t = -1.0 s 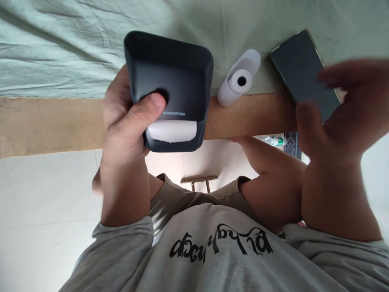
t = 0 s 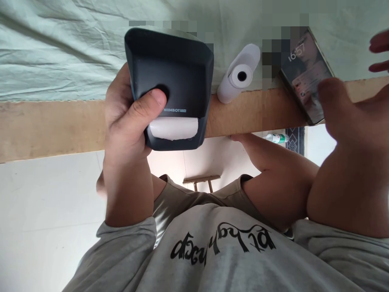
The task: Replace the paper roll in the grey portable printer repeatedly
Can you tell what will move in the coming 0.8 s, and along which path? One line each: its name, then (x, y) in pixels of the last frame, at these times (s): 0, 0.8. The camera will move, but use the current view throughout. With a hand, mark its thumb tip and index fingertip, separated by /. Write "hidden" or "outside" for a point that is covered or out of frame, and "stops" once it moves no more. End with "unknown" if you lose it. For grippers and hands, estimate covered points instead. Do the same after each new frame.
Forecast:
black smartphone: (307, 75) (325, 53)
left hand: (162, 98)/(166, 67) (156, 106)/(164, 68)
right hand: (295, 106)/(333, 60) (304, 84)/(351, 27)

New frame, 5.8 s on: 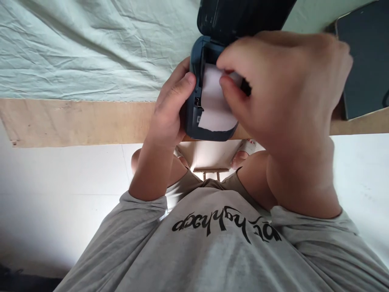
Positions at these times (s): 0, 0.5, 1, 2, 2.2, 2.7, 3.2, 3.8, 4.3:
dark grey portable printer: (213, 88) (210, 87) (219, 89) (218, 92) (219, 91) (220, 93) (215, 94) (213, 89) (223, 94)
thick white paper roll with narrow core: hidden hidden (263, 94) (265, 90) (270, 87) (271, 85) (259, 52) (212, 100) (223, 114)
thin white paper roll with wide black core: (218, 91) (271, 59) (334, 22) (318, 37) stops
left hand: (193, 76)/(215, 66) (192, 67)/(213, 71) (191, 61)/(217, 70) (194, 65)/(220, 71) (191, 65)/(222, 71) (191, 67)/(221, 71) (197, 70)/(212, 70) (207, 99)/(205, 56) (199, 118)/(203, 47)

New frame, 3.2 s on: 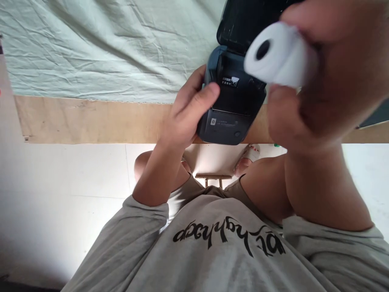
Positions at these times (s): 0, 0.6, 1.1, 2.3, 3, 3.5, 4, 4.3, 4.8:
dark grey portable printer: (232, 95) (231, 90) (240, 95) (234, 90) (235, 85) (237, 93) (230, 90) stops
thick white paper roll with narrow core: (280, 55) (230, 100) (239, 115) (228, 115) (230, 104) (230, 96) (337, 56) (287, 70) (274, 73)
left hand: (218, 70)/(231, 72) (225, 99)/(225, 59) (214, 119)/(224, 50) (199, 68)/(222, 73) (199, 67)/(227, 72) (205, 79)/(233, 84) (203, 72)/(225, 75) (198, 75)/(221, 77) (191, 67)/(224, 73)
right hand: (313, 40)/(313, 16) (236, 135)/(238, 115) (331, 63)/outside (253, 112)/(256, 43) unknown

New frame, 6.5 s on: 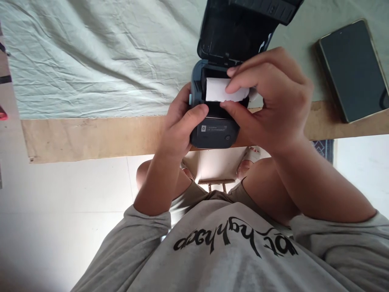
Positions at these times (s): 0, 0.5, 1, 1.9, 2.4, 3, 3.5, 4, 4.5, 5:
thick white paper roll with narrow core: (255, 99) (255, 99) (255, 99) (255, 99) (255, 99) (255, 99) (255, 99) (255, 99) (261, 79) (262, 101)
thin white paper roll with wide black core: (225, 89) (216, 106) (224, 128) (220, 129) (215, 127) (222, 103) (227, 116) (326, 50) (305, 54) (305, 54)
left hand: (206, 103)/(211, 90) (211, 117)/(206, 72) (213, 129)/(205, 76) (191, 91)/(212, 84) (180, 78)/(204, 94) (191, 92)/(214, 84) (192, 91)/(216, 92) (196, 89)/(217, 86) (187, 92)/(215, 85) (193, 90)/(214, 86)
right hand: (231, 104)/(228, 96) (226, 132)/(227, 124) unknown

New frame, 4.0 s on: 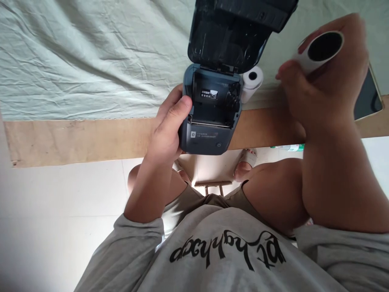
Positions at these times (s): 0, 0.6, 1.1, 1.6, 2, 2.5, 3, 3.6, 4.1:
thick white paper roll with narrow core: (250, 83) (252, 81) (255, 103) (278, 85) (224, 91) (208, 113) (215, 121) (212, 135) (209, 134)
thin white paper roll with wide black core: (317, 52) (291, 63) stops
left hand: (184, 91)/(207, 88) (174, 94)/(205, 87) (180, 92)/(204, 88) (181, 91)/(206, 88) (193, 101)/(205, 87) (193, 124)/(198, 82) (204, 139)/(196, 79) (191, 97)/(205, 86) (170, 88)/(194, 105)
right hand: (280, 71)/(291, 57) (250, 104)/(256, 69) (247, 116)/(246, 93) (262, 109)/(283, 72) (225, 102)/(229, 89) (216, 137)/(215, 129) (281, 98)/(306, 4) (227, 115)/(227, 69) (226, 132)/(224, 69)

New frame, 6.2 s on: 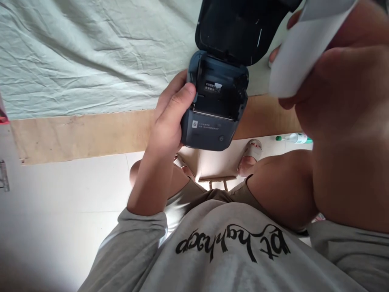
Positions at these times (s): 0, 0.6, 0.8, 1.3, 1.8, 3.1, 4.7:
thick white paper roll with narrow core: (307, 45) (264, 75) (271, 75) stops
thin white paper roll with wide black core: (300, 34) (300, 34) (300, 34) (309, 45) (242, 86) (221, 129) (214, 91)
left hand: (178, 76)/(209, 85) (180, 80)/(211, 78) (169, 68)/(210, 77) (180, 82)/(210, 80) (196, 79)/(211, 90) (208, 124)/(205, 68) (184, 93)/(206, 72)
right hand: (306, 57)/(274, 42) (264, 97)/(272, 57) (321, 59)/outside (297, 74)/(293, 28) (252, 97)/(244, 58) unknown

